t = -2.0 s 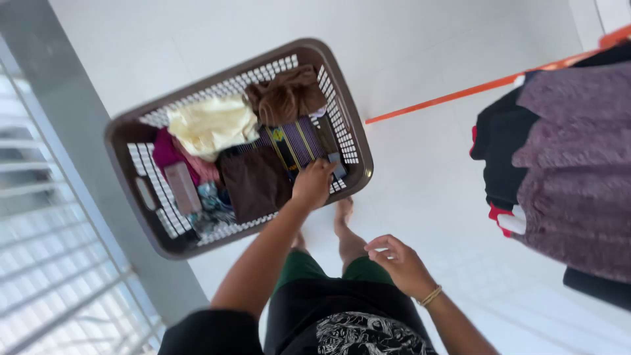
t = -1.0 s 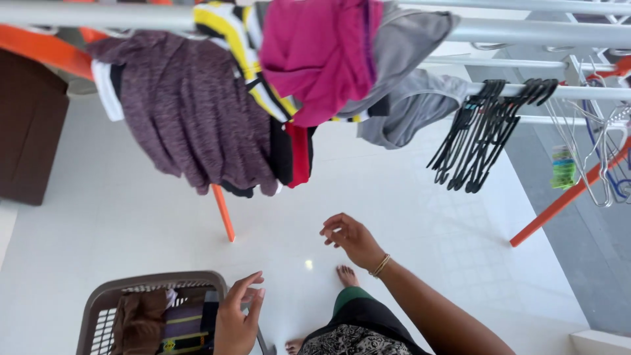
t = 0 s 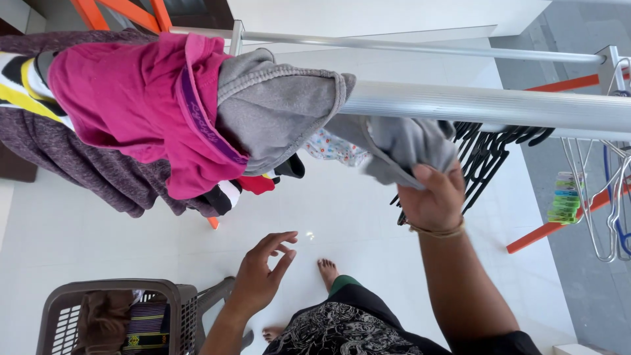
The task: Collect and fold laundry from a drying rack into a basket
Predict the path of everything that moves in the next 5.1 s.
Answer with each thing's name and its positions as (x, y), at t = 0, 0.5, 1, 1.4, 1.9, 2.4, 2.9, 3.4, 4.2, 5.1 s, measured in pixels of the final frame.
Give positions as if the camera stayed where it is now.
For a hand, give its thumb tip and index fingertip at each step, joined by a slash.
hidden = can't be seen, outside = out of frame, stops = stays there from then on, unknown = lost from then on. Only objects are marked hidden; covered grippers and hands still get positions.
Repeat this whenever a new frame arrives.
light gray underwear: (404, 150) (391, 160) (411, 238) (370, 263) (298, 226) (236, 249) (227, 276) (213, 280) (207, 286) (217, 273)
left hand: (292, 252)/(297, 235) (339, 178)/(331, 143) (342, 136)/(339, 104) (309, 223)/(310, 192) (262, 271)/(262, 256) (203, 292)/(199, 288) (221, 293)/(210, 273) (164, 293)/(174, 301) outside/(138, 332) (159, 337)/(160, 330)
right hand: (419, 168)/(422, 162) (415, 195)/(414, 168) (462, 311)/(458, 237) (404, 279)/(383, 247) (301, 238)/(305, 192) (246, 264)/(248, 220) (235, 273)/(228, 267) (239, 247)/(218, 242) (268, 234)/(266, 236) (254, 216)/(248, 221)

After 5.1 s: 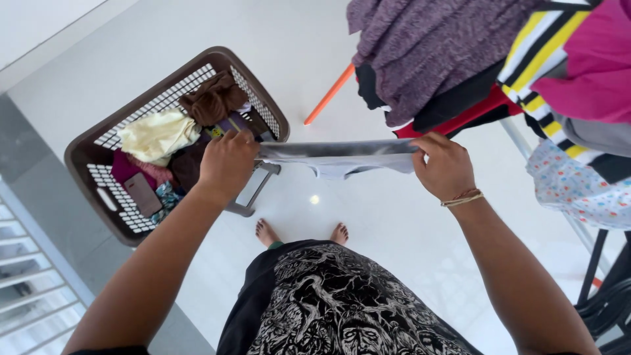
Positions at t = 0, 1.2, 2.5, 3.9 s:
light gray underwear: (337, 158) (356, 149) (362, 167) (400, 134)
left hand: (248, 157)/(251, 152) (288, 128)/(277, 129) (297, 107)/(302, 103) (387, 181)/(380, 165)
right hand: (420, 148)/(411, 146) (441, 173)/(451, 181) (428, 207)/(396, 171) (387, 151)/(416, 119)

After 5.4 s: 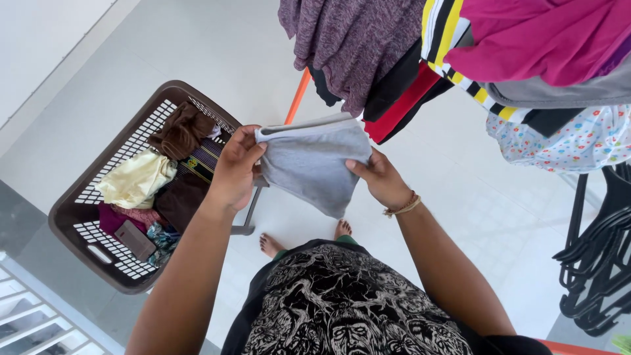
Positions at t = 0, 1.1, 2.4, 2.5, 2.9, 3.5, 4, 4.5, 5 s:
light gray underwear: (314, 163) (314, 192) (301, 185) (300, 184) (299, 185) (296, 196) (290, 206) (285, 195) (289, 199)
left hand: (265, 145)/(264, 132) (289, 167)/(293, 155) (252, 173)/(259, 169) (256, 171)/(264, 167) (280, 174)/(279, 170) (289, 181)/(293, 168) (275, 198)/(273, 183) (255, 180)/(263, 149) (231, 177)/(280, 178)
right hand: (343, 160)/(340, 148) (384, 168)/(329, 165) (353, 186)/(356, 170) (354, 186)/(348, 175) (347, 209)/(325, 179) (286, 169)/(293, 150) (298, 203)/(294, 190) (309, 176)/(299, 188) (310, 183)/(295, 210)

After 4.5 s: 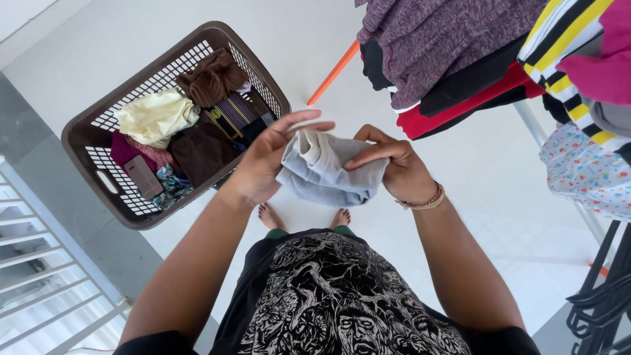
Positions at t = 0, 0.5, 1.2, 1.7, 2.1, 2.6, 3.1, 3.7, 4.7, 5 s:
light gray underwear: (330, 169) (332, 174) (272, 169) (217, 155) (214, 144) (218, 148) (204, 132) (246, 96) (234, 70) (234, 70)
folded light brown garment: (212, 78) (212, 78) (212, 78) (212, 78) (220, 97) (218, 91) (220, 65) (255, 48) (218, 102) (221, 107)
left hand: (306, 144)/(318, 115) (278, 135)/(323, 150) (259, 175)/(259, 165) (214, 161)/(211, 164) (213, 151)/(213, 153) (217, 155)/(216, 158) (206, 138)/(201, 142) (239, 107)/(235, 111) (204, 103)/(211, 113) (201, 109)/(216, 115)
right hand: (359, 156)/(348, 165) (359, 163)/(339, 186) (299, 146)/(286, 136) (252, 134)/(253, 110) (245, 122)/(217, 95) (234, 110)/(228, 108) (244, 96)/(248, 83) (276, 72)/(280, 61) (219, 103)/(222, 94) (234, 112)/(247, 103)

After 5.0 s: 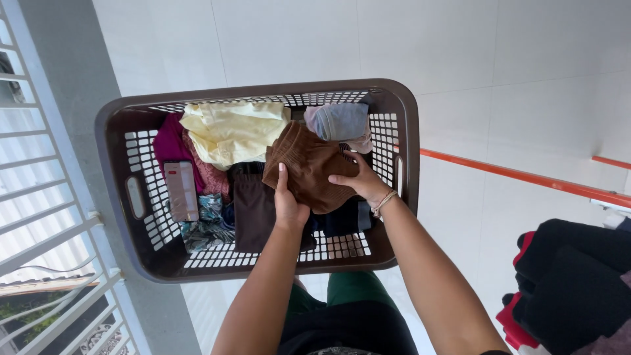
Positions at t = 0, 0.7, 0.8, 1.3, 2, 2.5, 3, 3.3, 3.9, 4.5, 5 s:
folded light brown garment: (310, 168) (333, 175) (331, 178) (339, 182) (389, 169) stops
left hand: (281, 157)/(292, 156) (320, 190)/(306, 197) (321, 192)/(304, 197) (325, 209)/(300, 202) outside outside outside outside outside outside outside
right hand: (322, 181)/(341, 153) (333, 180)/(325, 139) (330, 180)/(325, 151) (335, 170)/(342, 149) outside outside outside outside outside outside outside

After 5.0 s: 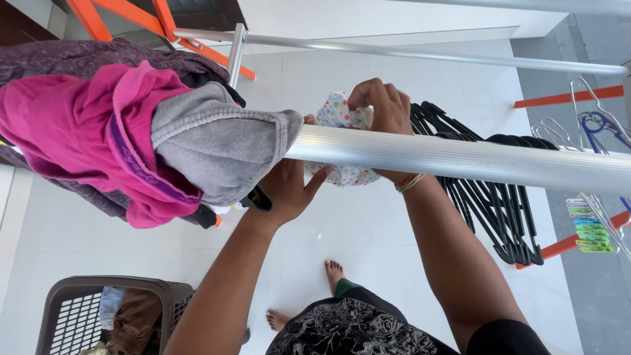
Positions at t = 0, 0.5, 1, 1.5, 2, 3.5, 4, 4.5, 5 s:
white underwear with blue and orange floral print: (342, 140) (345, 170) (367, 204) (375, 206) (319, 232) (233, 295) (208, 267) (191, 261) (211, 269)
left hand: (331, 167)/(309, 122) (316, 161)/(314, 122) (345, 149)/(349, 134) (346, 128)/(337, 112) (287, 264)/(282, 246) (145, 340)/(154, 337) (85, 327)/(90, 341) (67, 323)/(72, 306) (137, 314)/(160, 302)
right hand: (337, 130)/(354, 106) (360, 148)/(368, 146) (389, 201)/(390, 202) (403, 210)/(393, 201) (313, 237)/(316, 230) (223, 290)/(237, 282) (189, 264)/(197, 252) (153, 284)/(170, 283) outside

